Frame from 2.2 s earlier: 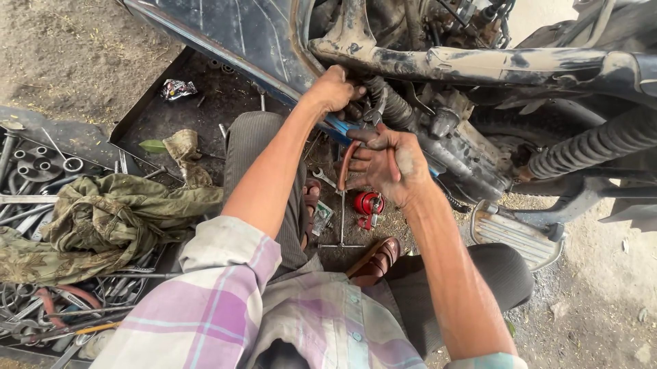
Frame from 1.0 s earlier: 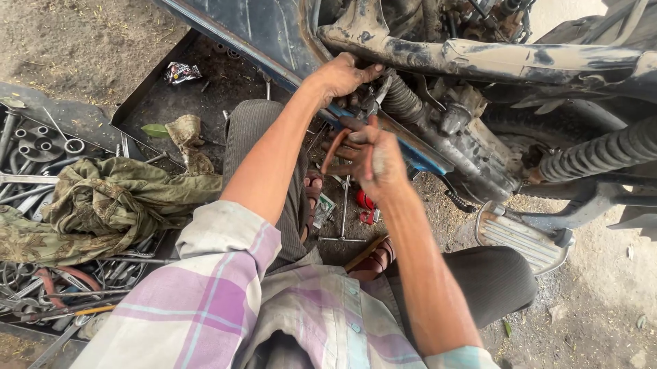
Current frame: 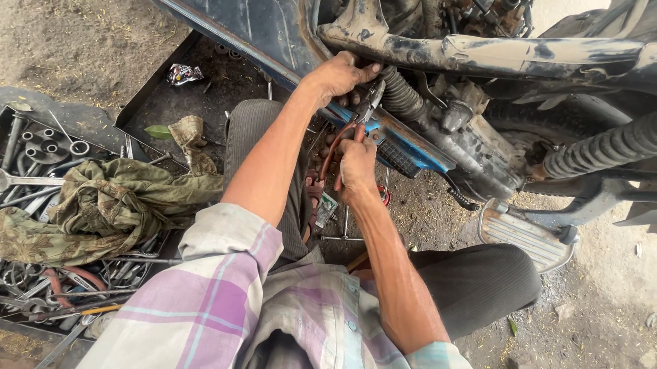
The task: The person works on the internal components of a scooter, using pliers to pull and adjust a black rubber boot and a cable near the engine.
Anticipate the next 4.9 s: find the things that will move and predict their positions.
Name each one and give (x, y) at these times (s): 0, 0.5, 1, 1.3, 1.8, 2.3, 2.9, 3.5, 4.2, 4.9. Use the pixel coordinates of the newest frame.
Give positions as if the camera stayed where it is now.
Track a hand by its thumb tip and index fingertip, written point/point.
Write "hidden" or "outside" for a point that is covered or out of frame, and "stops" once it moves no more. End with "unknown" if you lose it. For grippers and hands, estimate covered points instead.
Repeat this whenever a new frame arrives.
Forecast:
red-handled pliers: (356, 125) (360, 127) (356, 120) (354, 120) (367, 121) (371, 117) (372, 126) (381, 123) (377, 120) (363, 127)
black ribbed rubber boot: (400, 93) (402, 93) (403, 90) (404, 88) (406, 90) (414, 84) (422, 92) (424, 95) (430, 86) (415, 89)
left hand: (384, 70)/(368, 74) (385, 80)/(368, 71) (390, 76)/(359, 78) (387, 75)/(372, 58) (386, 73)/(367, 65) unknown
right hand: (342, 145)/(339, 138) (347, 130)/(347, 137) (337, 120)/(334, 128) (338, 123)/(332, 133) (350, 127)/(360, 122) (350, 124)/(360, 123) (356, 129)/(355, 133) (369, 134)/(359, 142) (364, 125)/(358, 133) (342, 130)/(342, 135)

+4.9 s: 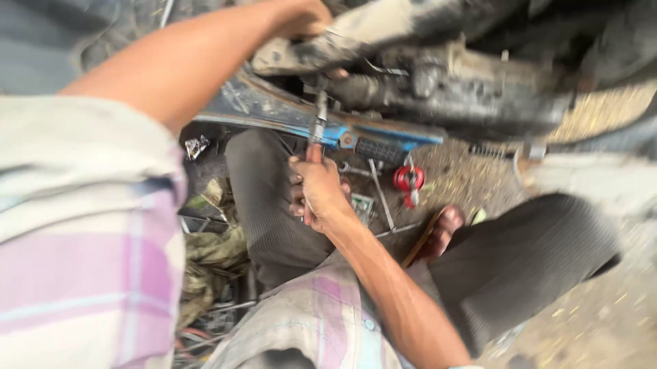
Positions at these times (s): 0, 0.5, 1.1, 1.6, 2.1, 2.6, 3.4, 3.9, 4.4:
red-handled pliers: (315, 150) (316, 144) (307, 148) (308, 153) (306, 157) (302, 155) (319, 169) (313, 162) (295, 166)
black ribbed rubber boot: (354, 90) (359, 98) (348, 101) (351, 106) (346, 109) (350, 100) (358, 100) (354, 102) (349, 109)
left hand: (331, 68)/(322, 59) (334, 54)/(324, 46) (338, 55)/(327, 47) (336, 58)/(325, 51) (320, 47)/(309, 35) (340, 48)/(328, 43) (342, 49)/(329, 46) (339, 52)/(327, 50) (330, 59)/(317, 57)
right hand: (294, 161)/(298, 165) (295, 153)/(304, 159) (289, 157)/(300, 158) (293, 163)/(305, 163) (288, 166)/(300, 170) (283, 164)/(285, 169) (298, 179)/(300, 184) (295, 174)/(297, 176) (273, 168)/(275, 175)

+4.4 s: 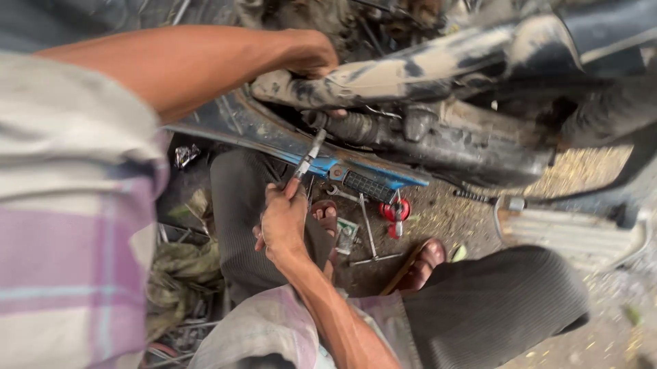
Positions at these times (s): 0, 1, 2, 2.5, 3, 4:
red-handled pliers: (296, 181) (298, 154) (296, 169) (294, 169) stops
black ribbed rubber boot: (350, 126) (334, 98) (344, 113) stops
left hand: (334, 78)/(321, 74) (320, 56)/(309, 58) (321, 151)/(302, 157) (308, 112)/(295, 104) (304, 106)/(286, 99) (305, 106)/(290, 92)
right hand: (274, 183)/(276, 189) (279, 161)/(285, 163) (270, 174)/(270, 173) (275, 176)/(284, 173) (275, 169)/(279, 174) (279, 163)/(282, 169)

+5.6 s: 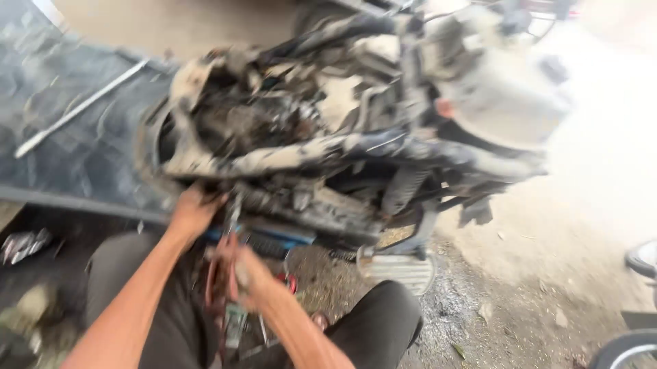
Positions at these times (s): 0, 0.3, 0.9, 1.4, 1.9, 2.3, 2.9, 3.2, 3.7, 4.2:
red-handled pliers: (227, 244) (344, 263) (428, 273) hidden hidden hidden hidden hidden (407, 296) (407, 296)
left hand: (226, 195)/(219, 183) (243, 196)/(236, 191) (248, 203)/(236, 190) (240, 203)/(232, 197) (232, 198)/(232, 191) (234, 206)/(236, 201) (238, 199)/(235, 193) (233, 197)/(229, 192) (182, 166)/(217, 193) (221, 191)/(229, 202)
right hand: (218, 246)/(214, 250) (355, 294)/(344, 281) (414, 279)/(421, 259) (285, 224)/(281, 208) (251, 207)/(243, 184) (249, 210)/(241, 189) (247, 203)/(242, 193) (247, 204)/(248, 196) (251, 222)/(257, 210) (249, 209)/(250, 200)

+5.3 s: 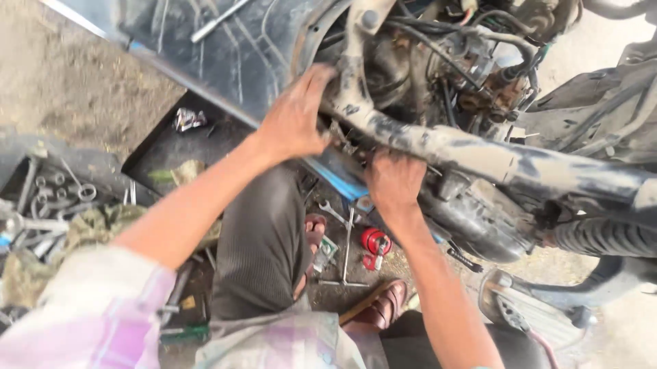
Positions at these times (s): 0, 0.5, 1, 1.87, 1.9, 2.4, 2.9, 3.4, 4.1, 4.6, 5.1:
black ribbed rubber boot: hidden (363, 130) (377, 135) (383, 141) (383, 142) (385, 131) (382, 132) (387, 127) hidden hidden (403, 138)
left hand: (331, 128)/(331, 67) (336, 112)/(331, 74) (342, 105)/(318, 74) (364, 112)/(371, 112) (362, 110)/(371, 111) (370, 82)/(373, 79) (386, 81)/(390, 102) (372, 81)/(380, 98) (371, 101)/(376, 111) (380, 104)/(381, 123) (384, 96)/(390, 118)
right hand: (372, 160)/(381, 161) (376, 137)/(387, 127) (372, 144)/(386, 129) (376, 155)/(399, 131) (378, 155)/(400, 133) (386, 143)/(402, 131) (388, 142)/(391, 117) (395, 134)/(398, 111) (395, 143)/(396, 124) (392, 149)/(399, 133) (398, 152)/(420, 138)

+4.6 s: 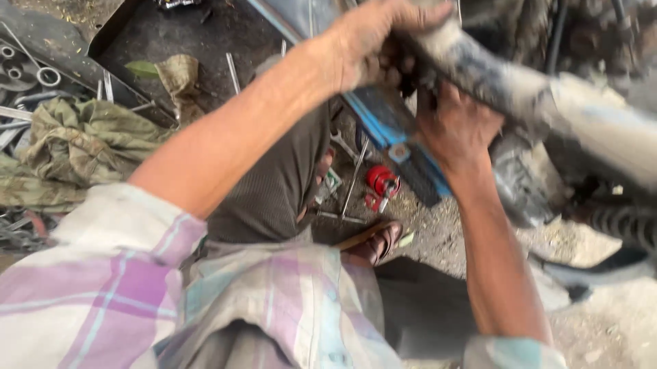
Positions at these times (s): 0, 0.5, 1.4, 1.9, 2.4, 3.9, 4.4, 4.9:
red-handled pliers: hidden (530, 297) (530, 297) (530, 297) (530, 297) (512, 264) (414, 162) (424, 147)
black ribbed rubber boot: hidden (439, 73) (442, 73) (422, 89) (437, 83) (452, 106) stops
left hand: (442, 18)/(428, 47) (452, 6)/(434, 45) outside/(427, 41) (437, 14)/(421, 33) (457, 22)/(434, 40) (475, 28)/(437, 52) (462, 24)/(421, 48) (462, 24)/(423, 46)
right hand: (425, 85)/(440, 66) (431, 91)/(460, 77) (432, 84)/(462, 86) (443, 97)/(449, 97) (438, 90)/(459, 81) (491, 292)/(480, 276) (420, 193)/(431, 147) (434, 168)/(395, 148)

